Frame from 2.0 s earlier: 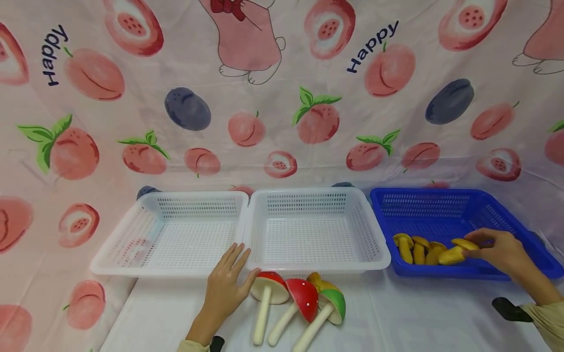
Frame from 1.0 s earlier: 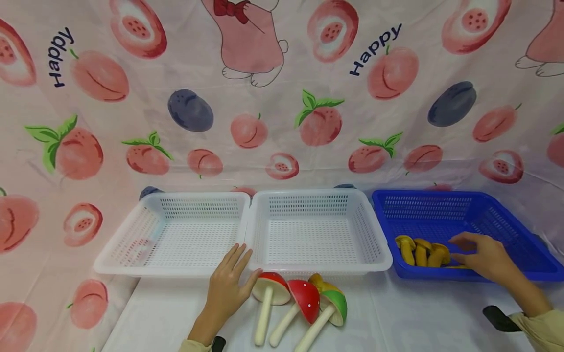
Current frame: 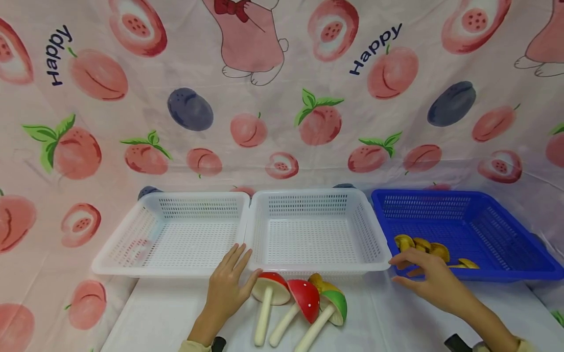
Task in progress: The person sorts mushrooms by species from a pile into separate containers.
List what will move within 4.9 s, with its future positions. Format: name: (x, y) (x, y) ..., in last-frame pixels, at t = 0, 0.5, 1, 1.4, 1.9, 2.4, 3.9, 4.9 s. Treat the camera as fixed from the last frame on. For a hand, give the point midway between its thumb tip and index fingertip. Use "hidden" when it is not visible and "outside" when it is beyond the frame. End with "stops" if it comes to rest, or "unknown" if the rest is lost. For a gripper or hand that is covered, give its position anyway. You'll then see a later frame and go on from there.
yellow-brown mushroom: (323, 284) (323, 284) (323, 284) (323, 284) (323, 284) (325, 285) (362, 291) (408, 260)
right hand: (390, 269) (371, 280) (354, 288) (344, 292) (339, 290) (338, 289) (375, 292) (424, 264)

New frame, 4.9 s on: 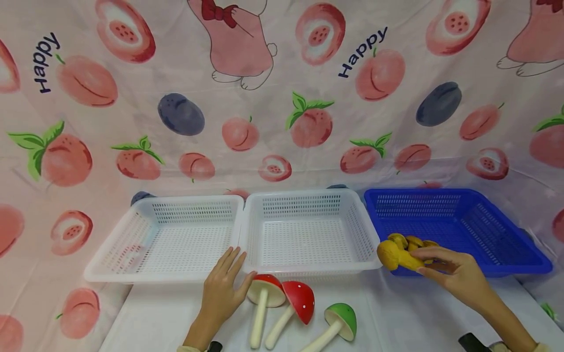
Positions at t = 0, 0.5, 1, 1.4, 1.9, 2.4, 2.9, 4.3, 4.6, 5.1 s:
yellow-brown mushroom: (399, 257) (414, 241) (432, 234) (442, 233) (452, 240) (453, 247) stops
green-capped mushroom: (334, 329) (334, 329) (334, 329) (334, 329) (334, 329) (334, 329) (334, 329) hidden (340, 318) (334, 293)
left hand: (252, 262) (252, 262) (252, 262) (253, 262) (252, 263) (252, 263) (261, 271) unknown
right hand: (416, 261) (430, 247) (445, 239) (454, 237) (464, 244) (458, 250) (403, 246) (368, 253) stops

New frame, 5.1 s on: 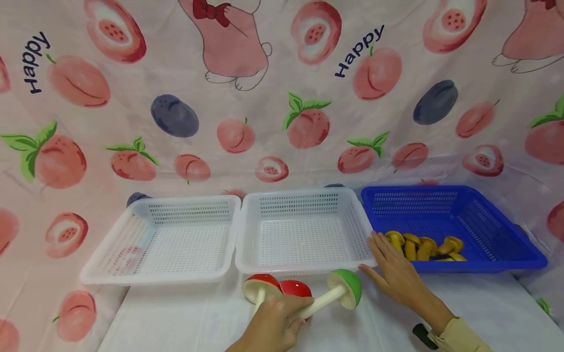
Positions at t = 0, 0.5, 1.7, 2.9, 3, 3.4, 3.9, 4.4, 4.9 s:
green-capped mushroom: (332, 295) (329, 276) (301, 240) (291, 250) stops
left hand: (310, 310) (299, 286) (279, 246) (277, 249) (276, 248) (274, 249) (263, 261) (255, 285) (260, 307)

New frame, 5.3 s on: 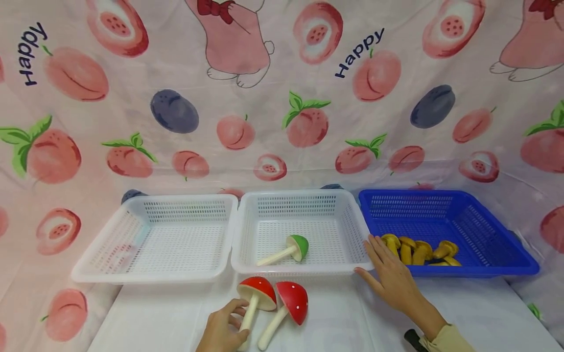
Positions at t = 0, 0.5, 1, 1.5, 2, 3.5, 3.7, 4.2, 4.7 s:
red-capped spotted mushroom: (253, 304) (249, 305) (247, 302) (243, 294) (233, 275) (206, 232) (205, 232) (205, 237) (206, 240)
left hand: (252, 317) (246, 318) (242, 317) (236, 310) (227, 291) (206, 237) (205, 237) (203, 244) (204, 250)

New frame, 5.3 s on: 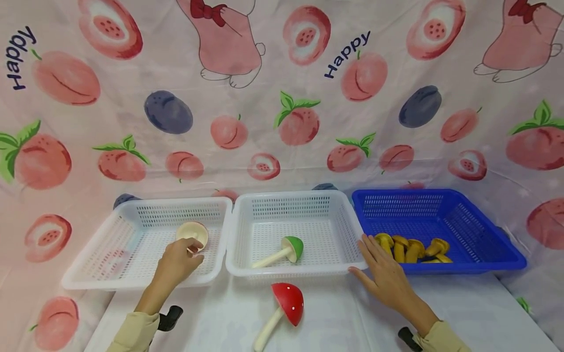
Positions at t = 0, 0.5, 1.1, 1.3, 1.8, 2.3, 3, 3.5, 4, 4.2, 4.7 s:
red-capped spotted mushroom: (280, 312) (280, 312) (280, 312) (280, 312) (280, 312) (281, 311) (276, 307) (265, 302) (244, 289) (235, 282) (208, 265)
left hand: (205, 252) (214, 258) (232, 284) (240, 292) (262, 311) (274, 324) (268, 323) (257, 315) (236, 304) (227, 297) (203, 279)

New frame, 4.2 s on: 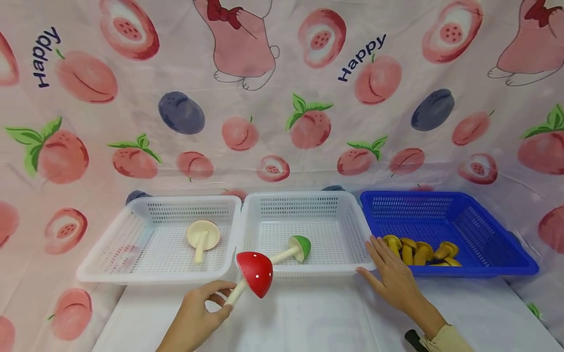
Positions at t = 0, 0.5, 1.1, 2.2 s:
red-capped spotted mushroom: (246, 282) (219, 265) (195, 246) (155, 235)
left hand: (238, 296) (214, 278) (191, 260) (155, 245)

